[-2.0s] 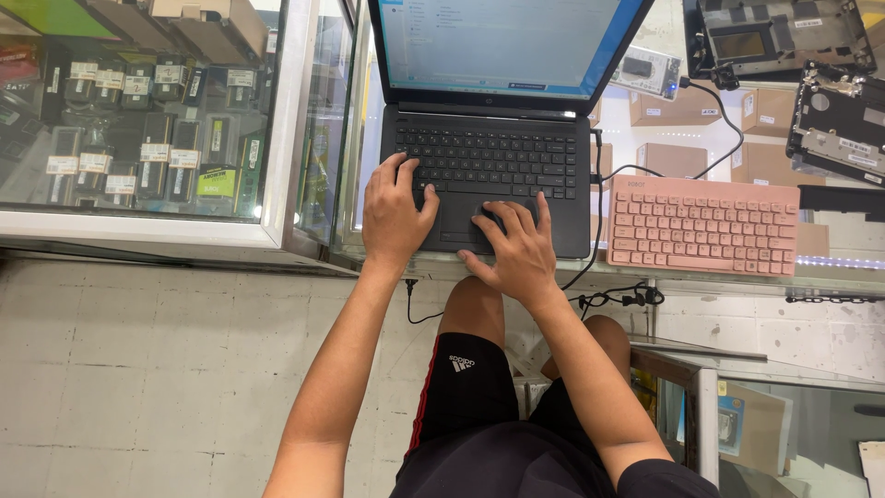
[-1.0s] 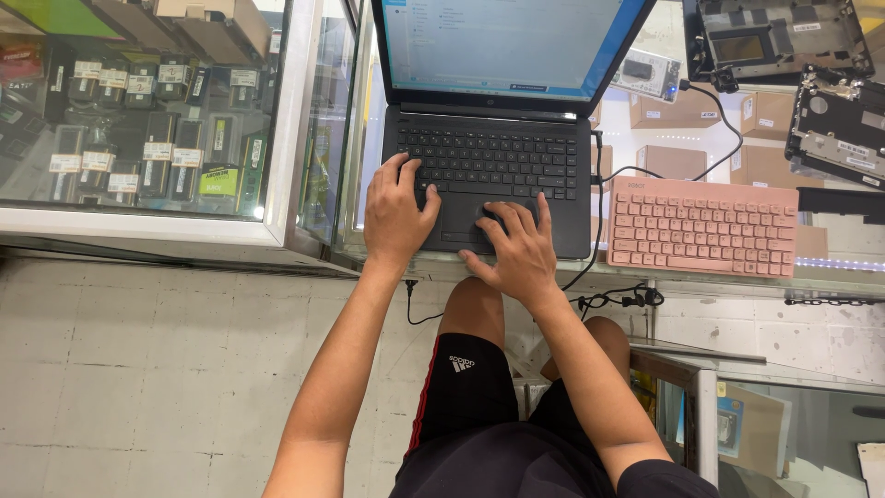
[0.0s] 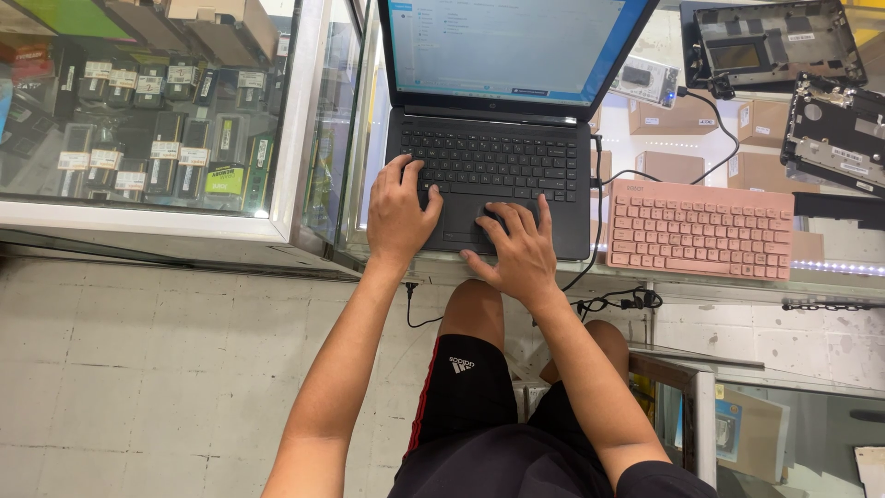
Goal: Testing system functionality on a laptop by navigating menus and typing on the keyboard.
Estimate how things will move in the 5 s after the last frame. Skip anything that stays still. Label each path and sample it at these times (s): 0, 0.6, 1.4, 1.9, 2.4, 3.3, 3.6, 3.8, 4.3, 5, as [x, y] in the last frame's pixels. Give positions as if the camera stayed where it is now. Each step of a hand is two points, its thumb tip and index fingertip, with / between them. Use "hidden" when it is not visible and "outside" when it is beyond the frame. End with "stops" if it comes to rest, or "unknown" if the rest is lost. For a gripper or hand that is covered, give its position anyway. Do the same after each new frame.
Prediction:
right hand: [463, 250]/[479, 223] [463, 250]/[475, 225] [465, 250]/[475, 219] [464, 250]/[470, 224] [468, 251]/[467, 227] [471, 254]/[462, 233] [469, 254]/[471, 230] stops

